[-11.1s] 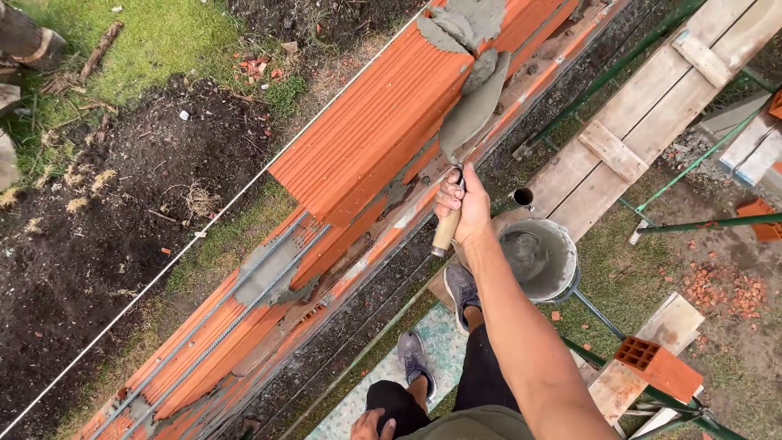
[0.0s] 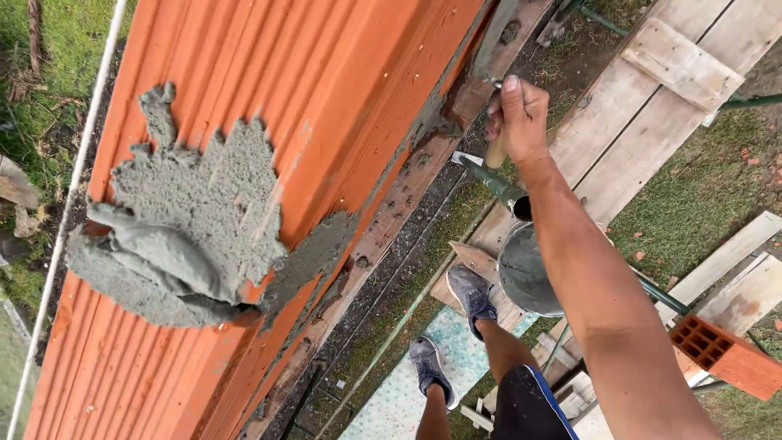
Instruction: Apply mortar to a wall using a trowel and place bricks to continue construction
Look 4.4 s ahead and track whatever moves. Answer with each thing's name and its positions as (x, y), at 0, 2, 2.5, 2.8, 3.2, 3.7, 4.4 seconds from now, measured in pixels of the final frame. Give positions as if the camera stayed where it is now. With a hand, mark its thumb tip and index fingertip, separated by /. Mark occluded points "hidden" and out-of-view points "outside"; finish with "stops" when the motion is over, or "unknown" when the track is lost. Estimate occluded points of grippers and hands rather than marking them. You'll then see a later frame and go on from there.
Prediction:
wooden-handled steel trowel: (490, 55) outside outside hidden hidden hidden hidden
right hand: (510, 84)/(493, 117) outside outside unknown

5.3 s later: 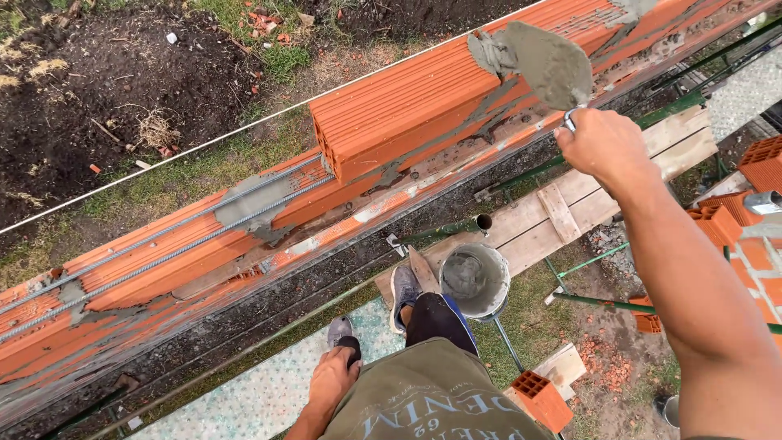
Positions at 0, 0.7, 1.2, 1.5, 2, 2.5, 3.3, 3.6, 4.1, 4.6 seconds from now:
wooden-handled steel trowel: (560, 79) (512, 101) (503, 109) (518, 109) (473, 125) (484, 184) (561, 137) (494, 44) (481, 98) (506, 328)
left hand: (359, 364)/(353, 356) (336, 382)/(332, 374) (338, 386)/(334, 380) (328, 391)/(324, 384) (319, 395)/(316, 387) (315, 403)/(316, 394) (335, 223)/(277, 172) (361, 184)/(307, 119) (355, 195)/(302, 137) (297, 394)/(287, 389)
right hand: (560, 134)/(580, 139) (554, 114)/(546, 134) (538, 130)/(534, 148) (551, 119)/(546, 143) (505, 147)/(498, 166) (498, 223)/(482, 228) (554, 127)/(543, 117) (464, 47)/(466, 50) (503, 99)/(499, 93) (497, 342)/(490, 349)

